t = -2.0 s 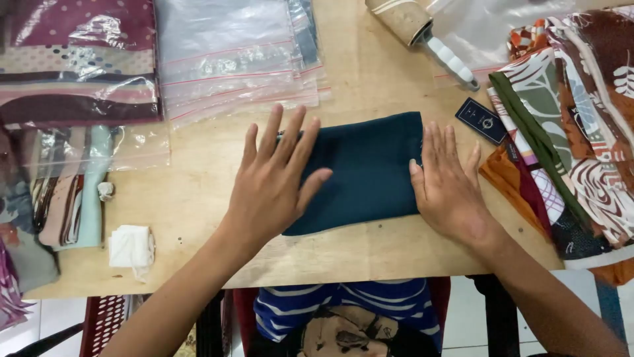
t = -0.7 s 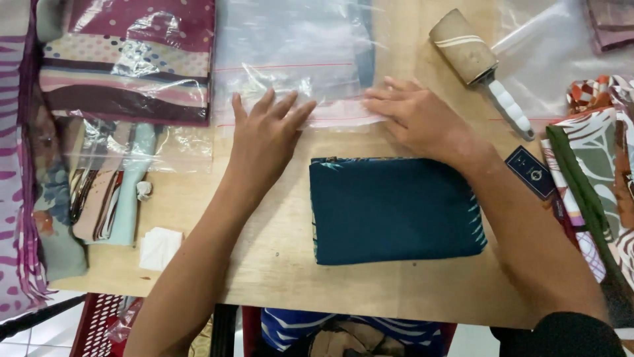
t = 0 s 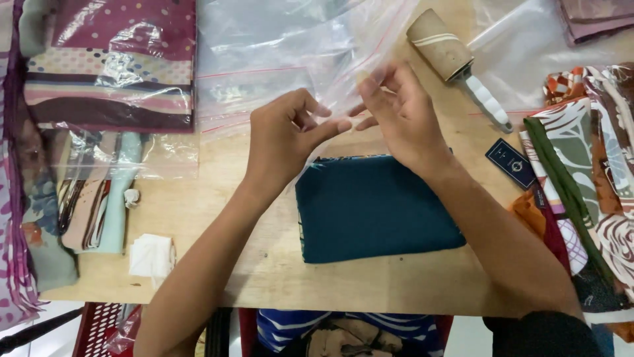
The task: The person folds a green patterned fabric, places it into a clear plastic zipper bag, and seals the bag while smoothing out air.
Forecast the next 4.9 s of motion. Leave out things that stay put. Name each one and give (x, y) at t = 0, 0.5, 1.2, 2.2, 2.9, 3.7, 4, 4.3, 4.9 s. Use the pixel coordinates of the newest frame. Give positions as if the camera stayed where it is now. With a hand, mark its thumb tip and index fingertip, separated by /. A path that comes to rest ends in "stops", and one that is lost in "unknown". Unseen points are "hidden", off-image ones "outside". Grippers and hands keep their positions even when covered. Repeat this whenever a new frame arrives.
clear plastic zipper bag: (327, 60) (292, 63) (313, 71) (355, 99) (370, 63) (395, 52) outside (455, 24) (409, 50)
left hand: (349, 122)/(320, 123) (205, 47)/(201, 74) (289, 88)/(277, 106) (307, 121)/(314, 119) outside (295, 45)/(317, 3) outside (553, 171)/(530, 163) outside
right hand: (364, 85)/(368, 86) (384, 74)/(393, 88) (355, 87)/(389, 64) (408, 37)/(436, 53) (406, 24)/outside (442, 14)/(454, 3) (416, 101)/(440, 115) (348, 24)/outside (325, 8)/outside

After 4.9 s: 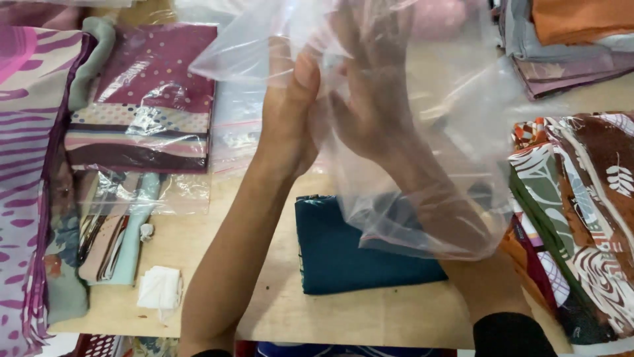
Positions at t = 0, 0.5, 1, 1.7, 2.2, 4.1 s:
clear plastic zipper bag: (381, 114) (379, 112) (368, 119) (354, 128) (344, 127) (421, 120)
left hand: (306, 65)/(299, 11) (238, 32)/outside (266, 26)/(319, 9) (207, 20)/outside (201, 17)/outside (336, 67)/(355, 60)
right hand: (321, 80)/(336, 6) (294, 118)/(283, 49) (295, 158)/(291, 67) (309, 215)/(297, 161) (328, 130)/(328, 87) (418, 11)/(431, 35)

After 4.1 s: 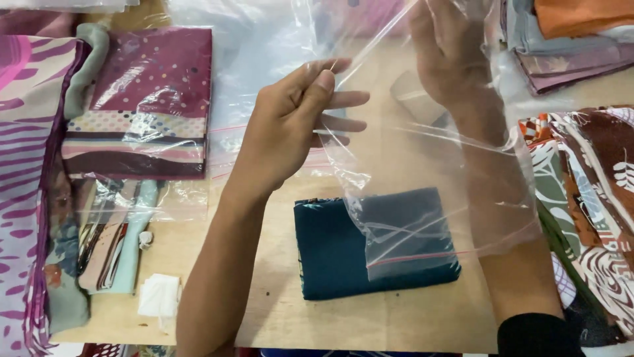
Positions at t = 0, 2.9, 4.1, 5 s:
clear plastic zipper bag: (421, 124) (385, 93) (362, 79) (356, 93)
left hand: (330, 74)/(351, 65) (321, 55)/(295, 17) (338, 13)/(283, 0) (358, 57)/(304, 21)
right hand: (416, 12)/(430, 36) (342, 41)/(350, 20) (383, 31)/outside (363, 53)/(384, 5)

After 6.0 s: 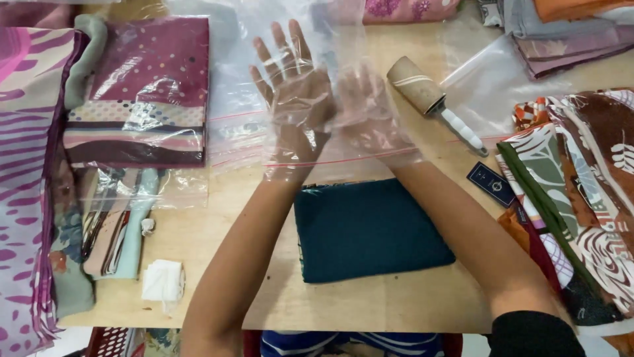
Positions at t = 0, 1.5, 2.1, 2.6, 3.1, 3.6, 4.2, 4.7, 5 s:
clear plastic zipper bag: (327, 84) (344, 93) (326, 93) (329, 90) (336, 91) (344, 86) (341, 99) (327, 101) (330, 103)
left hand: (329, 63)/(296, 24) (325, 118)/(328, 110) (328, 86)/(326, 114) (323, 102)/(321, 114) (290, 127)/(302, 131) (290, 154)/(285, 142) (269, 170)/(278, 167) (305, 139)/(296, 149) (302, 138)/(293, 148)
right hand: (382, 137)/(352, 74) (328, 173)/(330, 166) (333, 178)/(324, 155) (341, 179)/(346, 165) (413, 112)/(429, 137) (421, 124)/(428, 137) (437, 120)/(439, 105) (395, 121)/(412, 123) (405, 110)/(424, 131)

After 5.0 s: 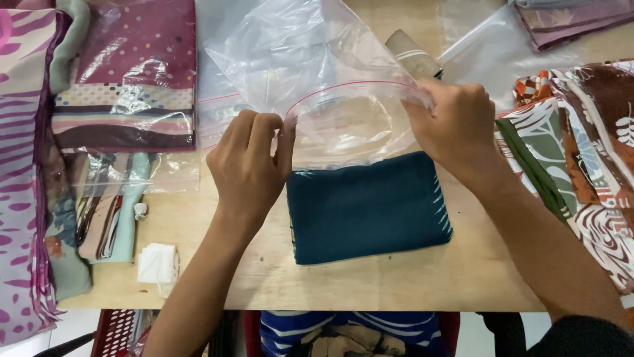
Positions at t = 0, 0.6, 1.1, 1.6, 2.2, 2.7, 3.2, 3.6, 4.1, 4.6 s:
folded dark green fabric: (369, 208) (369, 208) (369, 208) (364, 213) (364, 215) (403, 234) (403, 183) (392, 198) (377, 196) (379, 201)
clear plastic zipper bag: (317, 79) (326, 83) (319, 89) (321, 92) (313, 96) (308, 94) (308, 88) (316, 95) (317, 100) (311, 90)
left hand: (288, 116)/(280, 127) (283, 114)/(277, 125) (282, 119)/(276, 128) (283, 120)/(276, 129) (285, 123)/(280, 129) (293, 120)/(283, 138) (304, 123)/(299, 133) (316, 129)/(305, 136) (314, 130)/(307, 139) (319, 147)/(309, 144)
right hand: (396, 86)/(418, 108) (392, 195)/(405, 152) (408, 192)/(439, 147) (416, 225)/(435, 205) (397, 203)/(406, 183) (431, 246)/(456, 198) (445, 199)/(457, 186) (406, 227)/(424, 201) (386, 208)/(386, 184) (345, 165)/(333, 131)

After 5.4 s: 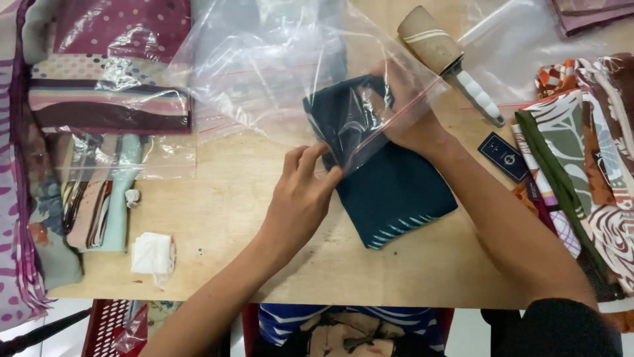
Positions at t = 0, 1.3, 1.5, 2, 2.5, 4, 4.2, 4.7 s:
folded dark green fabric: (378, 159) (355, 113) (354, 113) (355, 115) (350, 87) (351, 78) (354, 70) (331, 69)
clear plastic zipper bag: (302, 69) (352, 60) (347, 63) (347, 63) (345, 57) (342, 56) (349, 57) (345, 53)
left hand: (332, 174)/(340, 168) (401, 169)/(393, 151) (388, 185)/(381, 157) (383, 206)/(382, 149) (340, 146)/(355, 124) (379, 133)/(379, 116) (405, 147)/(381, 132) (366, 108)/(371, 111)
right hand: (364, 93)/(368, 79) (384, 110)/(397, 97) (389, 102)/(397, 92) (387, 118)/(402, 90) (367, 173)/(366, 120) (348, 144)/(354, 129) (351, 136)/(359, 130) (343, 110)/(346, 120)

